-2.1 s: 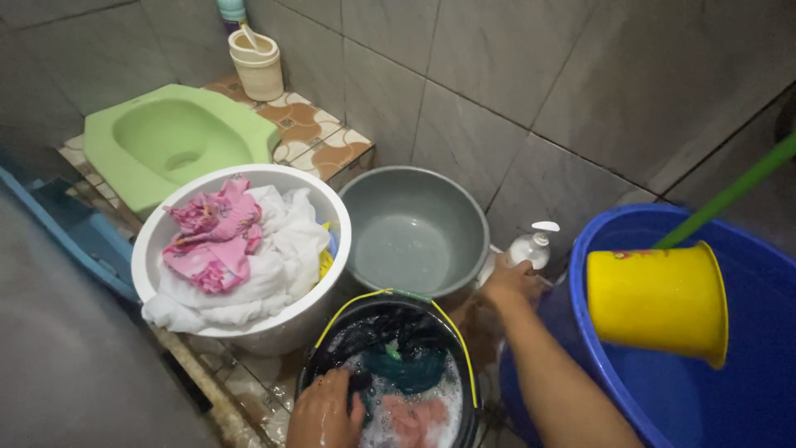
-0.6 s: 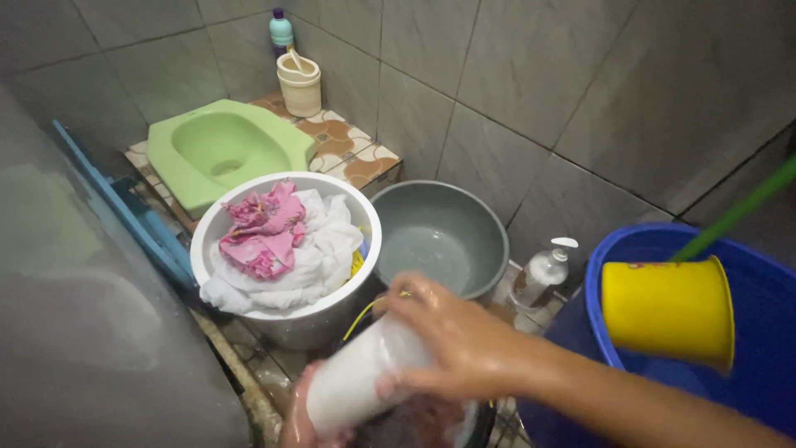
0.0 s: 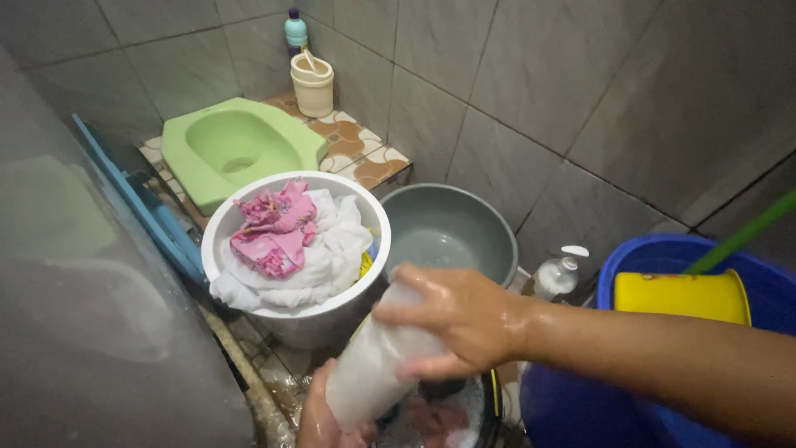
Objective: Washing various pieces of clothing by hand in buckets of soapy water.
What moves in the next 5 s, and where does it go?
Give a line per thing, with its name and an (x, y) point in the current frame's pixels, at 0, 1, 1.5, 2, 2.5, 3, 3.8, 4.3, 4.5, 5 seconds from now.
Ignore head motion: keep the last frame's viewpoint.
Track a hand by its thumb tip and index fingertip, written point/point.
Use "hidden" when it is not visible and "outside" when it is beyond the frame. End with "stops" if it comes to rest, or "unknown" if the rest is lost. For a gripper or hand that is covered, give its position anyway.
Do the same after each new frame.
clear jar of white detergent powder: (379, 355) (368, 348) (357, 343) (370, 338) (372, 340) (391, 341) (374, 355) (314, 369) (310, 369) (306, 368)
translucent jar lid: (413, 305) (403, 305) (388, 293) (401, 292) (422, 277) hidden hidden (350, 386) (347, 385) (343, 385)
left hand: (329, 360)/(362, 356) (325, 347)/(357, 355) (308, 346)/(340, 350) (325, 341)/(360, 347) (326, 339)/(360, 335) (334, 339)/(367, 338) (321, 360)/(354, 359) (277, 385)/(311, 371) (275, 385)/(312, 375) (270, 383)/(310, 367)
right hand: (408, 370)/(384, 310) (421, 360)/(374, 346) (376, 323)/(372, 271) (438, 334)/(377, 328) (415, 260)/(396, 269) (419, 272)/(412, 260) (410, 311)/(398, 297) (422, 317)/(410, 307) (424, 344)/(409, 338) (423, 324)/(420, 317)

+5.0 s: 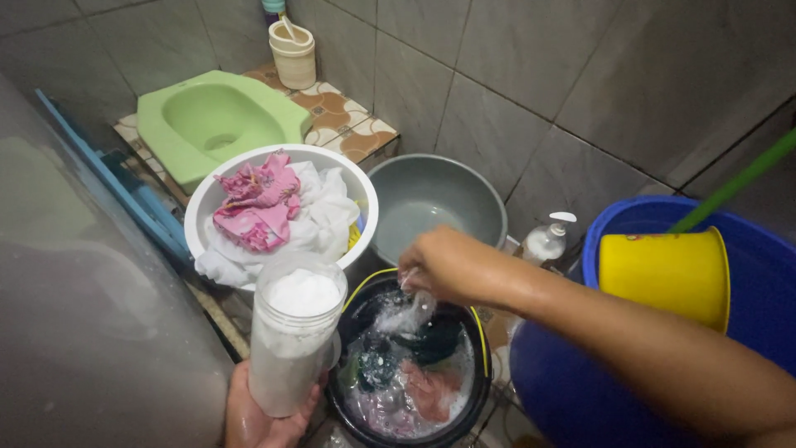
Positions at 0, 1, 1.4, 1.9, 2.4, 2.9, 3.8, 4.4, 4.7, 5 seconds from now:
clear jar of white detergent powder: (295, 336) (294, 332) (305, 330) (353, 310) (370, 306) (390, 309) (378, 295) (388, 286) (373, 282) (382, 287)
translucent jar lid: (332, 351) (332, 346) (346, 347) (393, 324) (421, 244) (424, 239) (438, 235) (450, 213) (442, 209) (437, 228)
left hand: (259, 351)/(299, 335) (256, 349)/(298, 335) (265, 349)/(311, 335) (303, 325)/(342, 313) (320, 319)/(358, 315) (345, 315)/(379, 315) (297, 322)/(291, 289) (304, 315)/(308, 283) (313, 321)/(299, 288) (305, 298)/(334, 287)

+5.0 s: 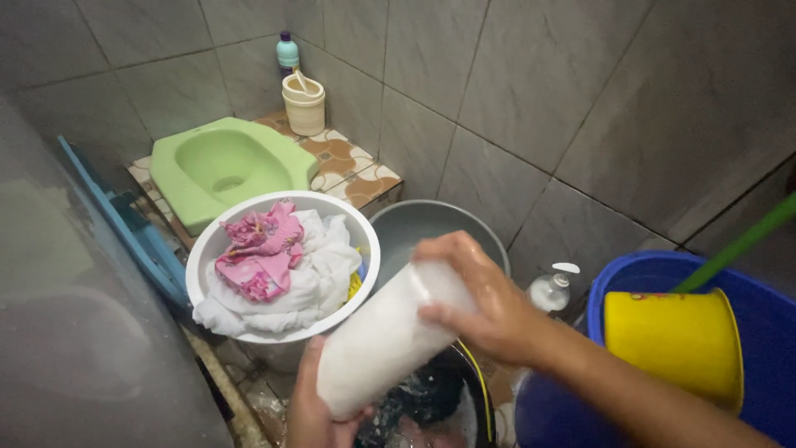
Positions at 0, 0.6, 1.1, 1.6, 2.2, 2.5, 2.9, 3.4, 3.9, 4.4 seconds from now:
clear jar of white detergent powder: (391, 339) (393, 298) (462, 232) hidden hidden hidden hidden hidden hidden hidden
translucent jar lid: (445, 284) (452, 230) (570, 92) hidden hidden hidden hidden hidden hidden hidden
left hand: (313, 347)/(342, 336) (316, 307)/(331, 300) (437, 370)/(372, 192) unknown
right hand: (427, 307)/(418, 264) (445, 224)/(433, 206) (550, 88)/(496, 28) unknown

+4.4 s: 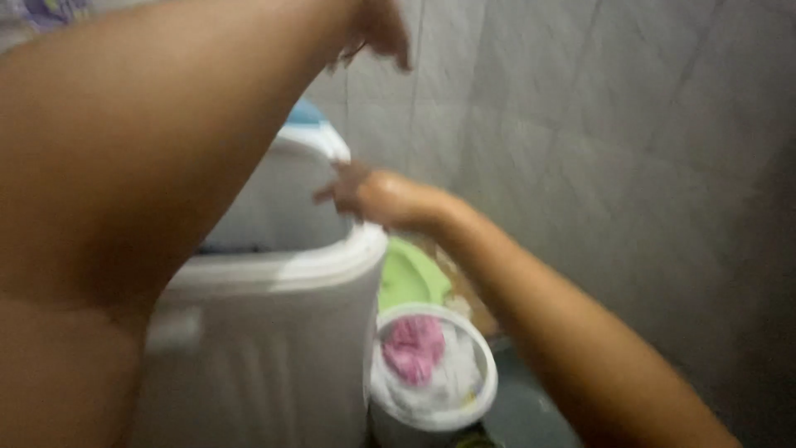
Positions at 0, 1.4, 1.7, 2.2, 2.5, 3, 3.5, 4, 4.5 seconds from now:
right hand: (343, 217)/(337, 217) outside outside outside outside outside outside outside outside

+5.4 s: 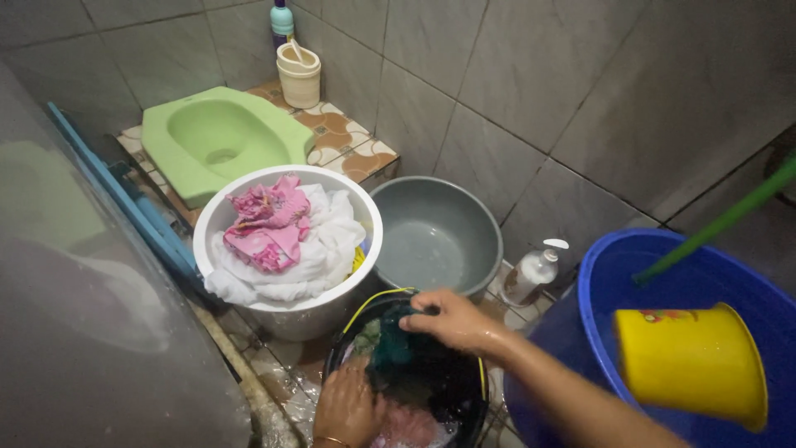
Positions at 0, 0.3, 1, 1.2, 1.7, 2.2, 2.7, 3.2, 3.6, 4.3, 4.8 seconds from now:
dark teal garment: (410, 355) (410, 379) (405, 385) (418, 370) (401, 384) (383, 378) (397, 372) (380, 373) (392, 346) (412, 390) (408, 399)
left hand: (378, 396)/(367, 362) (383, 403)/(375, 360) (378, 399)/(370, 359) (388, 400)/(374, 355) (368, 403)/(363, 374) (364, 394)/(375, 357) (364, 362)/(383, 364) (367, 375)/(357, 371) (370, 327)/(394, 330) (385, 363)/(408, 365) (382, 361)/(400, 370)
right hand: (407, 325)/(426, 331) (420, 352)/(418, 342) (381, 381)/(383, 354) (390, 344)/(402, 334) (413, 354)/(413, 329) (394, 392)/(393, 366) (362, 388)/(358, 381) (385, 416)/(375, 370) (377, 368)/(382, 354) (423, 346)/(423, 352) (411, 356)/(422, 363)

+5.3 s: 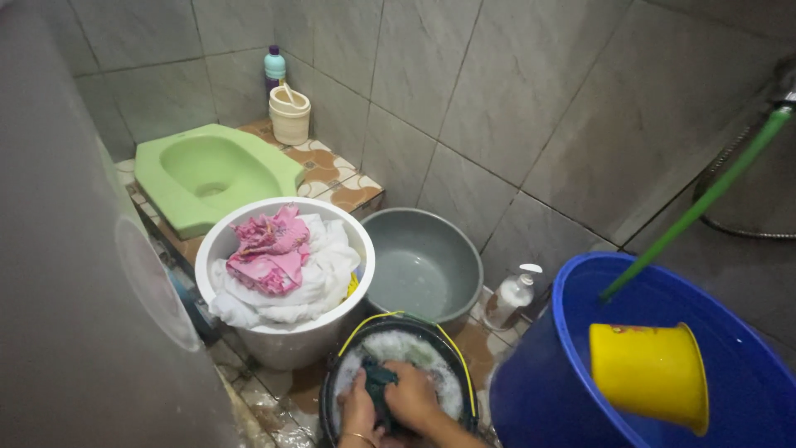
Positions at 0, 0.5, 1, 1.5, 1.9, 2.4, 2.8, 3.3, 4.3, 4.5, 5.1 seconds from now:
dark teal garment: (379, 386) (402, 389) (382, 417) (411, 392) (403, 393) (406, 407) (378, 374) (415, 383) (425, 397) (425, 397) hidden
left hand: (362, 373)/(364, 386) (379, 368)/(383, 375) (362, 375)/(361, 386) (390, 351)/(408, 358) (380, 364)/(400, 368) (380, 345)/(385, 358) (381, 414)/(363, 403) (389, 416)/(375, 420) (381, 393)/(402, 392) (378, 372)/(393, 376) (375, 362)/(393, 363)
right hand: (386, 392)/(382, 373) (414, 352)/(421, 360) (387, 390)/(386, 387) (410, 320)/(413, 335) (400, 353)/(405, 360) (413, 344)/(416, 347) (378, 447)/(366, 389) (425, 347)/(411, 342) (372, 405)/(382, 404) (392, 356)/(391, 373) (391, 370)/(392, 380)

